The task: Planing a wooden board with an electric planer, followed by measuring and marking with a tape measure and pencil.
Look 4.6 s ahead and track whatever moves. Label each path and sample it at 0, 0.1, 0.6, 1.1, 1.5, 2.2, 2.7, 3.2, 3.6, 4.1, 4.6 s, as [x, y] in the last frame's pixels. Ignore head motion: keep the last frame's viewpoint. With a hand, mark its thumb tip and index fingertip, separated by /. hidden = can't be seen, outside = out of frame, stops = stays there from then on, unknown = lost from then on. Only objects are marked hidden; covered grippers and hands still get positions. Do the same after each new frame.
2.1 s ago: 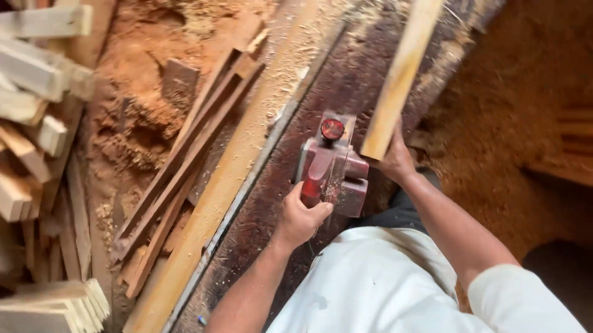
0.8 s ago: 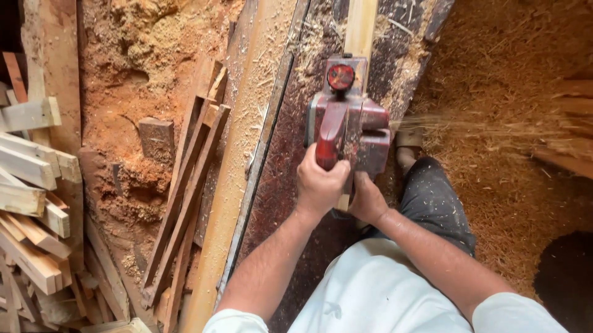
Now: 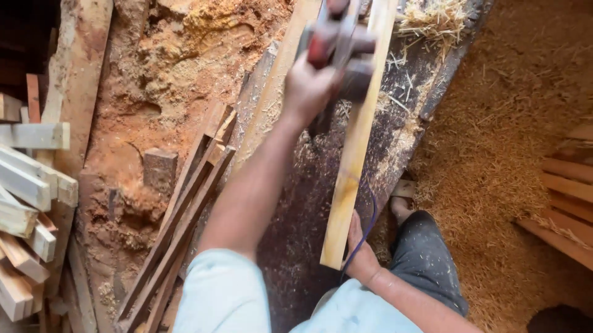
red electric planer: [335, 51] [296, 118] [258, 290] [260, 292] [258, 298] [259, 293] [262, 289] [263, 287] [262, 288] [262, 289] [248, 307]
pale yellow wooden board: [363, 120] [362, 123] [345, 154] [335, 279] [339, 279] [291, 287] [317, 290] [340, 274] [334, 278] [328, 286] [372, 202]
left hand: [338, 71]/[334, 59] [295, 149]/[292, 137] [254, 323]/[255, 316] [258, 321]/[258, 309] [256, 326]/[257, 317] [260, 322]/[257, 316] [261, 320]/[258, 314] [259, 319]/[258, 310] [260, 319]/[258, 313] [261, 320]/[258, 310] outside/[230, 306]
right hand: [329, 253]/[352, 215] [327, 255]/[349, 212] [314, 249]/[348, 227] outside/[353, 293] outside/[371, 288] [268, 300]/[315, 263] outside/[367, 307] [334, 332]/[360, 290] outside/[351, 284] outside/[348, 274] [396, 325]/[421, 309]

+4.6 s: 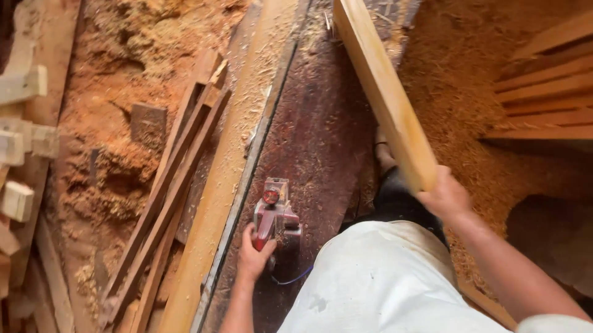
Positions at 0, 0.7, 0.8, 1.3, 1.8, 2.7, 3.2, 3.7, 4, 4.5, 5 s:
red electric planer: [273, 217] [278, 217] [278, 217] [278, 217] [278, 217] [278, 217] [278, 217] [278, 217] [278, 217] [273, 213] [332, 141]
pale yellow wooden board: [382, 88] [414, 94] [413, 77] [383, 63] [403, 27] [377, 71] [380, 66] [363, 88] [369, 68] [364, 58] [362, 75]
left hand: [273, 240]/[252, 224] [311, 125]/[311, 96] [315, 145]/[311, 127] [397, 144]/[366, 141] [444, 119]/[387, 63] [364, 141]/[363, 126] [362, 121]/[377, 122] [351, 197]/[333, 180] [347, 201]/[334, 177] [276, 249]/[267, 246] [332, 196]/[322, 188]
right hand: [418, 194]/[436, 177] [434, 100]/[426, 79] [433, 76]/[416, 58] [394, 144]/[372, 151] [422, 107]/[383, 116] [420, 124]/[394, 103] [434, 94]/[408, 79] [340, 157]/[374, 130] [336, 148]/[374, 113] [343, 140]/[373, 98] [340, 155]/[366, 105]

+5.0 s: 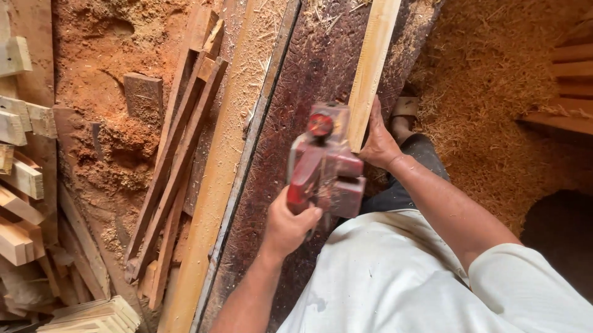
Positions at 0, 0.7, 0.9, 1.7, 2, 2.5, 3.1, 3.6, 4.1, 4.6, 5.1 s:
red electric planer: [322, 165] [350, 150] [356, 125] outside outside [276, 116] [269, 231] [270, 234] [272, 233] [290, 234] [317, 238]
pale yellow wooden board: [374, 60] [374, 52] [374, 47] [376, 45] [388, 2] outside [346, 80] [354, 95] [363, 137] [365, 126] [368, 135]
left hand: [323, 217]/[313, 207] [338, 200]/[334, 191] [345, 177]/[340, 167] outside outside [280, 146]/[278, 130] [256, 249]/[270, 258] [256, 250]/[271, 261] [256, 250]/[274, 259] [280, 256]/[289, 263] [302, 267]/[308, 268]
right hand: [342, 155]/[376, 97] [351, 149]/[370, 110] [349, 158]/[366, 114] [346, 154]/[373, 106] [350, 152]/[374, 109] [381, 135]/[391, 99] [318, 184]/[350, 153] [366, 162]/[367, 178] [363, 186]/[360, 197] [378, 161]/[381, 157] [376, 168]/[379, 162]

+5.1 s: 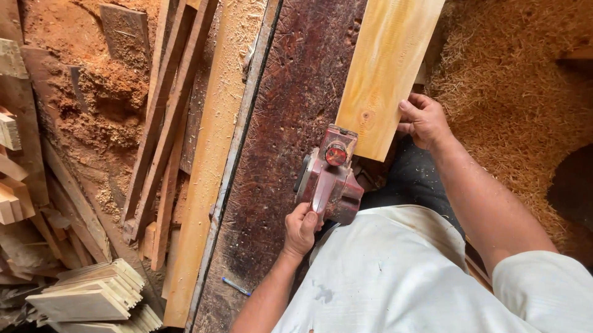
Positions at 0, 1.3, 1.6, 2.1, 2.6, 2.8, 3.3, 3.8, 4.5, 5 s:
red electric planer: [331, 180] outside outside [347, 177] [378, 108] [416, 18] outside [364, 171] [416, 62] outside
pale yellow wooden board: [391, 65] [406, 10] [399, 21] [390, 47] [396, 22] outside [403, 16] [390, 32] outside [401, 17]
left hand: [315, 211]/[320, 214] outside outside [330, 212]/[334, 216] [358, 132]/[361, 145] [397, 33]/[392, 69] outside [347, 203]/[349, 208] [392, 81]/[387, 104] outside
right hand: [401, 100]/[403, 96] [398, 110]/[399, 104] [401, 109]/[399, 102] [402, 100]/[401, 93] [399, 105]/[400, 98] [398, 108]/[399, 97] [404, 109]/[396, 106] [427, 101]/[392, 109] [408, 109]/[389, 112] [388, 130]/[391, 121]

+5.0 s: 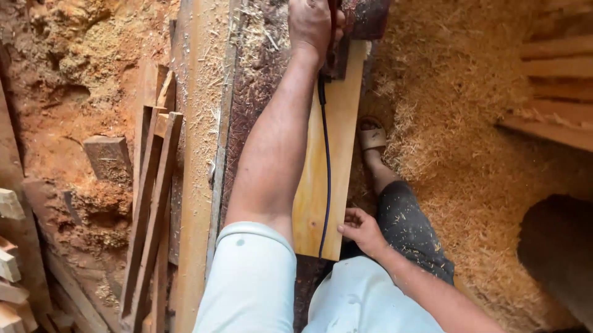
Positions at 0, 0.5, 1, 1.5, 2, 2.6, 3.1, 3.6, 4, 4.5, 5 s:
red electric planer: [350, 23] [244, 242] [245, 286] [245, 286] [249, 272] [276, 312] [291, 315] [300, 275] [311, 231] [353, 102] [225, 192]
pale yellow wooden board: [332, 130] [341, 123] [304, 189] [325, 165] [318, 201] [323, 196] [320, 192] [325, 164] [330, 133] [323, 164] [315, 162]
left hand: outside/[332, 11] [227, 252]/[246, 263] [311, 302]/[279, 262] [315, 268]/[296, 247] [254, 302]/[243, 292] outside outside outside/[290, 326] [292, 283]/[299, 285] [322, 96]/[337, 116] [196, 227]/[225, 230]
right hand: [340, 225]/[343, 212] [339, 193]/[359, 191] [320, 238]/[314, 245] [291, 249]/[327, 206] [296, 294]/[318, 235] [301, 269]/[321, 222] [301, 259]/[324, 225] [321, 242]/[326, 219] [302, 258]/[303, 230] [310, 251]/[318, 222] [319, 257]/[322, 223]

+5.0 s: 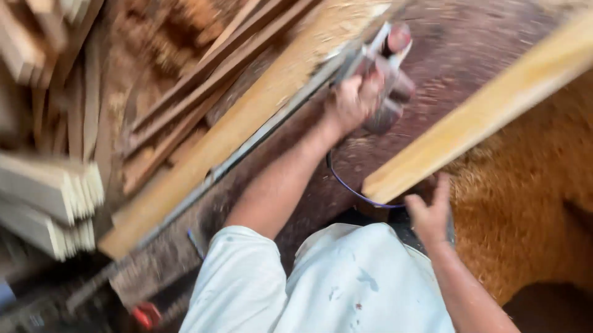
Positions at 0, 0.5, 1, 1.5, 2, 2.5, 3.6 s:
red electric planer: [378, 79] [285, 182] stops
pale yellow wooden board: [491, 106] [416, 164] [440, 104] [430, 113] [422, 123] [410, 123] [407, 112]
blue ballpoint pen: [196, 244] [196, 244] [191, 236] [361, 164] [392, 168] [383, 152] [321, 187]
left hand: [382, 75]/[371, 106] [229, 221]/[227, 219] [199, 239]/[203, 246] [372, 160]/[375, 149] [396, 164]/[402, 155] [394, 147]/[397, 137] [337, 180]/[339, 173]
right hand: [407, 193]/[433, 167] [405, 149]/[421, 149] [411, 178]/[440, 176] [374, 203]/[384, 199] [379, 217]/[387, 210] [362, 222]/[390, 216] [371, 186]/[414, 167]

